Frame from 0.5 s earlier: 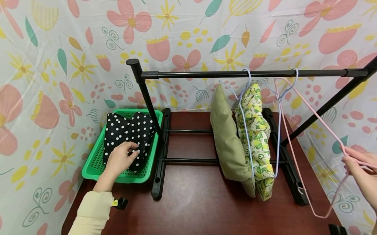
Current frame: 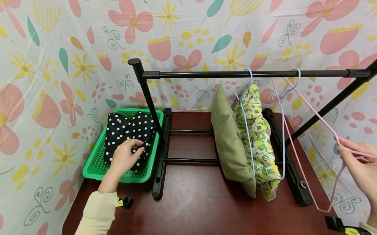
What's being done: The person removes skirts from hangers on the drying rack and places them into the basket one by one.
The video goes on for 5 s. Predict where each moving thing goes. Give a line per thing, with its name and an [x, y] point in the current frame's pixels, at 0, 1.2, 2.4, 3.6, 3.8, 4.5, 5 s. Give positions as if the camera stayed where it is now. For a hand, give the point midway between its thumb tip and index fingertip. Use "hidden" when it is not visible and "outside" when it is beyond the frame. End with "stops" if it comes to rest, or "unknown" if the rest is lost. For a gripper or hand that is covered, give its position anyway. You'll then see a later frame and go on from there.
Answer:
pink wire hanger: [317, 140] [314, 125] [304, 112] [292, 112] stops
left hand: [149, 146] [160, 147] [163, 142] [167, 146] stops
right hand: [345, 142] [328, 122] [318, 102] [299, 96] [299, 96] [295, 98] [296, 98]

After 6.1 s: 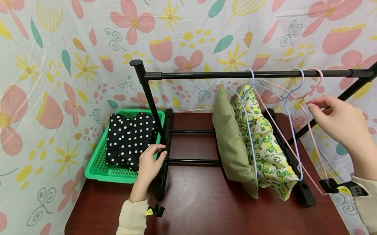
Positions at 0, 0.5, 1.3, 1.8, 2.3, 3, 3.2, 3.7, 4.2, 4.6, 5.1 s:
left hand: [172, 150] [174, 149] [179, 149] [182, 148] [184, 148] [185, 148] [186, 148] [189, 149] stops
right hand: [316, 105] [299, 101] [269, 99] [255, 99] [248, 100] [246, 104] [246, 105] [246, 102] [247, 103] [249, 101] [249, 100]

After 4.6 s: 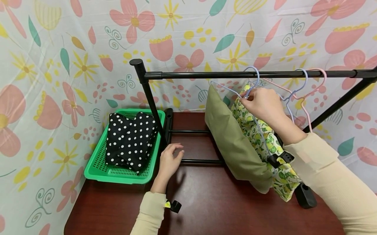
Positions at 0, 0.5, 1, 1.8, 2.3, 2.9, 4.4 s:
light blue wire hanger: [244, 109] [244, 108] [242, 106] [237, 106] [234, 105] [231, 105] [238, 104]
olive green skirt: [233, 144] [233, 143] [231, 142] [228, 141] [225, 141] [222, 140] [218, 138]
left hand: [190, 149] [192, 148] [195, 147] [204, 144] [204, 142] [207, 140] [204, 142]
right hand: [251, 102] [250, 101] [251, 99] [245, 99] [241, 100] [236, 98] [247, 97]

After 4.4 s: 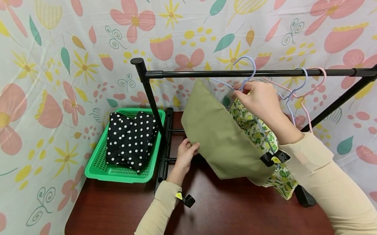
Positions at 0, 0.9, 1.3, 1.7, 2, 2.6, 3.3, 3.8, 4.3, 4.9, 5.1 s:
light blue wire hanger: [239, 103] [242, 103] [242, 104] [242, 104] [243, 104] [242, 105] [245, 105] stops
olive green skirt: [218, 137] [215, 137] [213, 137] [212, 136] [212, 134] [208, 132] [207, 131] [205, 128] [203, 126] [200, 126] [199, 125]
left hand: [204, 141] [197, 137] [194, 136] [193, 133] [190, 131] [183, 126] [175, 122] [167, 118] [159, 113] [153, 109] [150, 107]
right hand: [247, 96] [250, 97] [252, 99] [252, 99] [252, 99] [252, 100] [255, 100] stops

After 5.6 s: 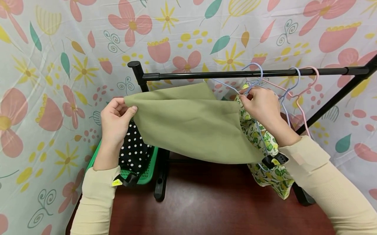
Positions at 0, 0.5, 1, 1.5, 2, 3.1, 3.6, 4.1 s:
light blue wire hanger: [243, 105] [243, 105] [243, 105] [241, 104] [242, 103] [248, 102] [258, 102] [268, 102]
olive green skirt: [192, 124] [188, 124] [182, 122] [174, 115] [129, 133] [109, 133] [114, 138] [121, 143]
left hand: [140, 104] [135, 101] [127, 93] [118, 85] [95, 82] [62, 89] [83, 106] [95, 119]
right hand: [250, 100] [251, 100] [251, 100] [251, 100] [251, 98] [257, 96] [267, 97] [277, 101]

